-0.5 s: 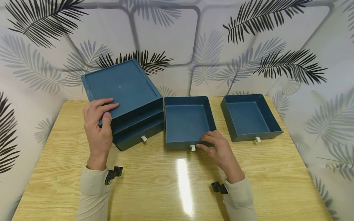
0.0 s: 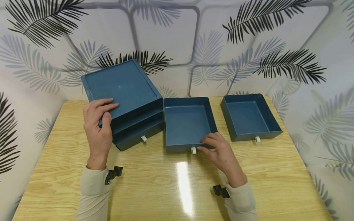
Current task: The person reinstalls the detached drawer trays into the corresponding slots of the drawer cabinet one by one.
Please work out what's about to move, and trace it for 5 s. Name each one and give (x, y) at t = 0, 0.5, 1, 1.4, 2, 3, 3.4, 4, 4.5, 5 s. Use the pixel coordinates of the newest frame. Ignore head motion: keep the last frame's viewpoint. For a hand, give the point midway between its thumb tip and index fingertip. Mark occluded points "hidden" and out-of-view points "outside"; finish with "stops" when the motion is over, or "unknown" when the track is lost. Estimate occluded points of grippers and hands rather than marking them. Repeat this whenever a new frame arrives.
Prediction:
blue drawer tray with white pull tab: (190, 125) (191, 125) (191, 126) (192, 126) (192, 129) (194, 132) (194, 134) (194, 137) (195, 138) (195, 140)
right hand: (198, 145) (199, 147) (201, 148) (201, 149) (202, 152) (203, 157) (204, 159) (205, 160) (206, 162) (207, 164)

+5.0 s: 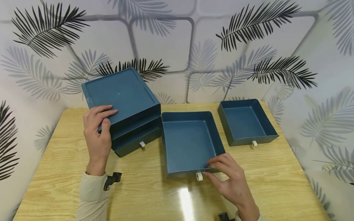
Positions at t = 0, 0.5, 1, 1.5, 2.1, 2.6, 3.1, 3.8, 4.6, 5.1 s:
blue drawer tray with white pull tab: (192, 144) (189, 145) (183, 149) (179, 150) (172, 152) (167, 152) (162, 154) (160, 154) (157, 155) (155, 157)
right hand: (204, 168) (202, 169) (198, 171) (194, 172) (188, 173) (184, 174) (181, 175) (180, 175) (178, 175) (177, 176)

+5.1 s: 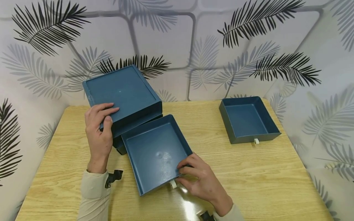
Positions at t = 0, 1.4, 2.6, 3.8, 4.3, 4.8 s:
blue drawer tray with white pull tab: (157, 154) (151, 157) (148, 154) (147, 153) stops
right hand: (178, 173) (175, 176) (172, 172) (169, 168) (170, 165) (171, 163)

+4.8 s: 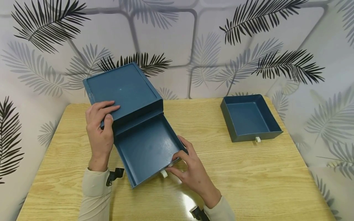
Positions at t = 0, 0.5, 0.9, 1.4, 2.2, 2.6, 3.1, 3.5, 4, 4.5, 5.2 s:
right hand: (172, 162) (171, 161) (172, 160) (171, 160) (170, 157) (169, 155) (169, 153) (168, 150) (169, 148) (170, 144) (171, 142)

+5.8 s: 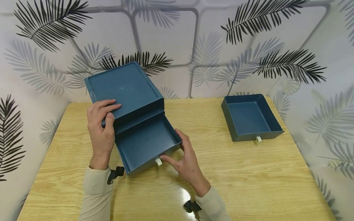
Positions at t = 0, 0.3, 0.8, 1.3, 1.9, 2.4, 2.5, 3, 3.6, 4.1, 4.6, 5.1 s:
blue drawer tray with white pull tab: (147, 143) (147, 143) (147, 142) (146, 140) (146, 140) (146, 140) (145, 139) (144, 138) (143, 137) stops
right hand: (170, 140) (170, 139) (169, 137) (168, 135) (168, 135) (167, 134) (166, 134) (166, 132) (165, 131) (165, 131) (165, 130) (163, 128)

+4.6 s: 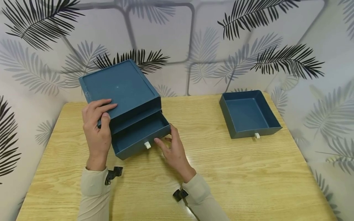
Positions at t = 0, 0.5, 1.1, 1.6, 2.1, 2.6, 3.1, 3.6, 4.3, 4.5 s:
blue drawer tray with white pull tab: (140, 136) (140, 135) (139, 134) (139, 134) (139, 133) (138, 132) (138, 131) (138, 130) (138, 129) (137, 127)
right hand: (163, 128) (161, 127) (161, 126) (159, 125) (160, 122) (159, 122) (159, 121) stops

